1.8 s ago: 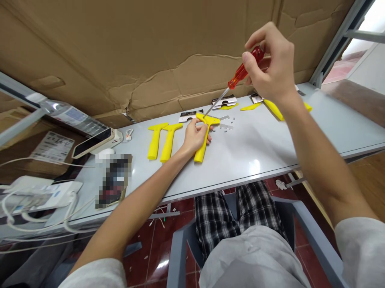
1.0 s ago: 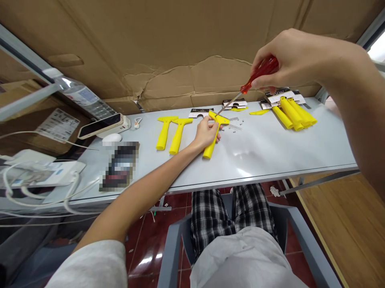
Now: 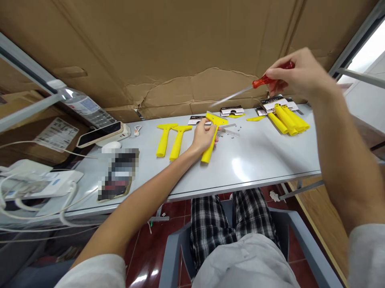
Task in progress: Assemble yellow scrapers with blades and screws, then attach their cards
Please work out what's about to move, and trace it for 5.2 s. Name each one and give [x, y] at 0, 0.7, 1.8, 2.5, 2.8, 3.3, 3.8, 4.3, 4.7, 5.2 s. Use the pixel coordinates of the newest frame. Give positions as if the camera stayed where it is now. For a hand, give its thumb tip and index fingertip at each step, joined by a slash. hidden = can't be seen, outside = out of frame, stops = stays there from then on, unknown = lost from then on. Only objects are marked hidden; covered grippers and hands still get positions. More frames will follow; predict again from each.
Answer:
red-handled screwdriver: [255, 85] [239, 126] [236, 132] [237, 138] stops
yellow scraper with blade: [211, 137] [206, 135] [203, 133] [211, 139] [211, 138] [203, 130] [190, 121] [189, 122] [196, 119] [198, 118]
black and white packaging card: [232, 110] [232, 110] [232, 110] [231, 111] [231, 109] [228, 114] [214, 135] [215, 134] [214, 136] [213, 132]
left hand: [217, 126]/[215, 122] [210, 122]/[207, 120] [202, 117]/[206, 120] [215, 125]/[217, 127] [215, 125]/[217, 126] [202, 115]/[205, 118] [183, 109]/[187, 112] [180, 112]/[183, 111] [191, 112]/[180, 108] [193, 114]/[181, 109]
right hand: [261, 77]/[263, 81] [245, 132]/[245, 125] [238, 134]/[239, 134] [235, 110]/[246, 114] [234, 110]/[242, 111] [236, 113]/[244, 114] [222, 128]/[226, 131] [222, 127]/[228, 128] [220, 129]/[227, 130] [219, 125]/[226, 127]

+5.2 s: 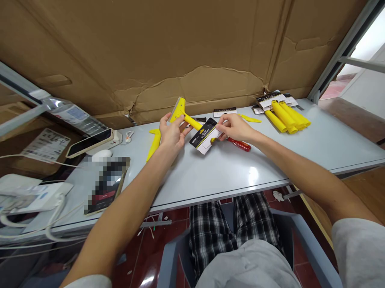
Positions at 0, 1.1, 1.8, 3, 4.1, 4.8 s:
yellow scraper with blade: [190, 121] [218, 141] [219, 139] [223, 138] [218, 157] [217, 154]
black and white packaging card: [205, 135] [207, 121] [205, 119] [210, 117] [211, 140] [212, 137]
left hand: [184, 117]/[171, 113] [192, 111]/[201, 119] [205, 124]/[198, 116] [211, 125]/[206, 124] [206, 142]/[205, 138] [205, 135]/[205, 132]
right hand: [212, 127]/[219, 129] [217, 115]/[224, 118] [210, 132]/[222, 105] [214, 120]/[214, 121] [220, 137]/[220, 132] [223, 132]/[222, 131]

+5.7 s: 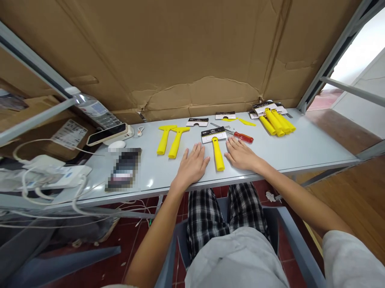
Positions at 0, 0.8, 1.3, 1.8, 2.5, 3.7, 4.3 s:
red-handled screwdriver: [235, 134] [235, 134] [235, 134] [235, 134] [235, 134] [240, 122] [242, 119]
yellow scraper with blade: [217, 149] [219, 152] [264, 102] [279, 119] [276, 119] [274, 116] [274, 116]
black and white packaging card: [214, 134] [208, 136] [258, 94] [271, 107] stops
yellow scraper body: [176, 141] [176, 141] [176, 141] [176, 141] [176, 141] [179, 141] [191, 132]
left hand: [208, 157]/[204, 147] [207, 157]/[204, 147] [207, 158]/[204, 148] [207, 158]/[204, 148] [208, 158]/[204, 148] [188, 133]/[182, 125] [202, 125]/[198, 122]
right hand: [225, 154]/[227, 142] [213, 143]/[214, 140] [260, 103]/[262, 96] [274, 111]/[275, 109] [268, 107]/[272, 101] [240, 126]/[234, 124] [245, 122]/[240, 119]

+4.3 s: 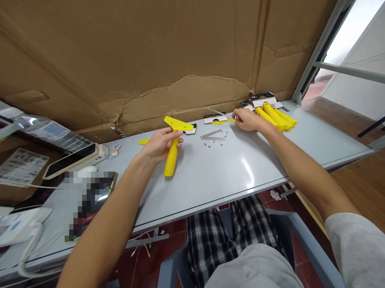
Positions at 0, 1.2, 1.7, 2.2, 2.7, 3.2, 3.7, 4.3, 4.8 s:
red-handled screwdriver: [235, 119] hidden [230, 128] [227, 133] [229, 138] [236, 144] stops
yellow scraper body: [174, 146] [176, 147] [179, 148] [184, 151] [184, 152] [187, 151] [188, 152] [196, 158] [196, 158]
metal scraper blade: [213, 138] [213, 138] [213, 138] [213, 138] [213, 138] [212, 139] [210, 141] [202, 126] [201, 130]
left hand: [187, 135]/[183, 131] [189, 135]/[186, 133] [190, 134]/[187, 131] [189, 131]/[193, 135] [192, 132]/[189, 139] [193, 130]/[191, 136] [193, 131]/[192, 135] [202, 136]/[202, 139] [204, 136]/[203, 139]

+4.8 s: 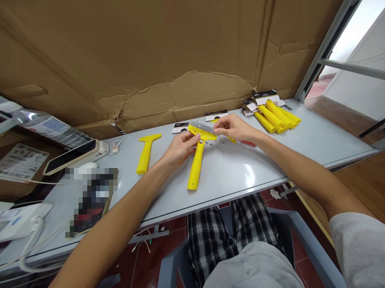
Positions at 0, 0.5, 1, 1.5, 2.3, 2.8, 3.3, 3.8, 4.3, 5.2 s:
yellow scraper body: [199, 155] [197, 155] [192, 153] [187, 151] [187, 151] [187, 151] [187, 153] [197, 167] [196, 174] [189, 162]
metal scraper blade: [203, 127] [210, 125] [202, 131] [202, 128] [201, 128] [201, 129] [203, 127] [220, 148] [217, 153] [197, 134]
left hand: [206, 133]/[205, 137] [204, 133]/[202, 137] [197, 132]/[193, 135] [189, 129]/[185, 134] [189, 129]/[187, 135] [188, 130]/[188, 135] [191, 132]/[192, 135] [213, 148]/[214, 151] [221, 153]/[217, 159] [200, 134]/[198, 140]
right hand: [212, 134]/[214, 134] [218, 125]/[219, 121] [220, 138]/[208, 134] [218, 132]/[209, 125] [211, 132]/[214, 130] [213, 132]/[214, 130] [214, 126]/[215, 124] [212, 135]/[211, 127] [206, 141]/[205, 136] [204, 147]/[212, 151]

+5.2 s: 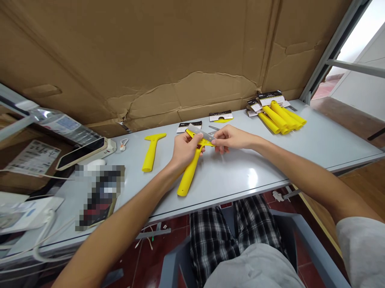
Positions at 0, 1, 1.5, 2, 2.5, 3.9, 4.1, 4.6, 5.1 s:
yellow scraper body: [192, 162] [191, 159] [191, 158] [192, 158] [192, 159] [194, 160] [195, 160] [204, 156] [210, 150]
metal scraper blade: [202, 134] [195, 130] [192, 129] [192, 129] [193, 128] [194, 131] [196, 131] [203, 131] [207, 126]
left hand: [205, 134]/[202, 139] [195, 130]/[195, 136] [194, 128]/[193, 135] [193, 129]/[194, 134] [196, 127]/[194, 135] [194, 131]/[196, 136] [196, 131]/[197, 136] [195, 131]/[194, 134] [178, 125]/[180, 124]
right hand: [208, 146]/[216, 150] [206, 138]/[211, 141] [203, 136]/[208, 138] [203, 132]/[211, 136] [203, 132]/[211, 136] [207, 134]/[207, 139] [205, 135]/[206, 141] [213, 134]/[213, 136] [218, 130]/[217, 131]

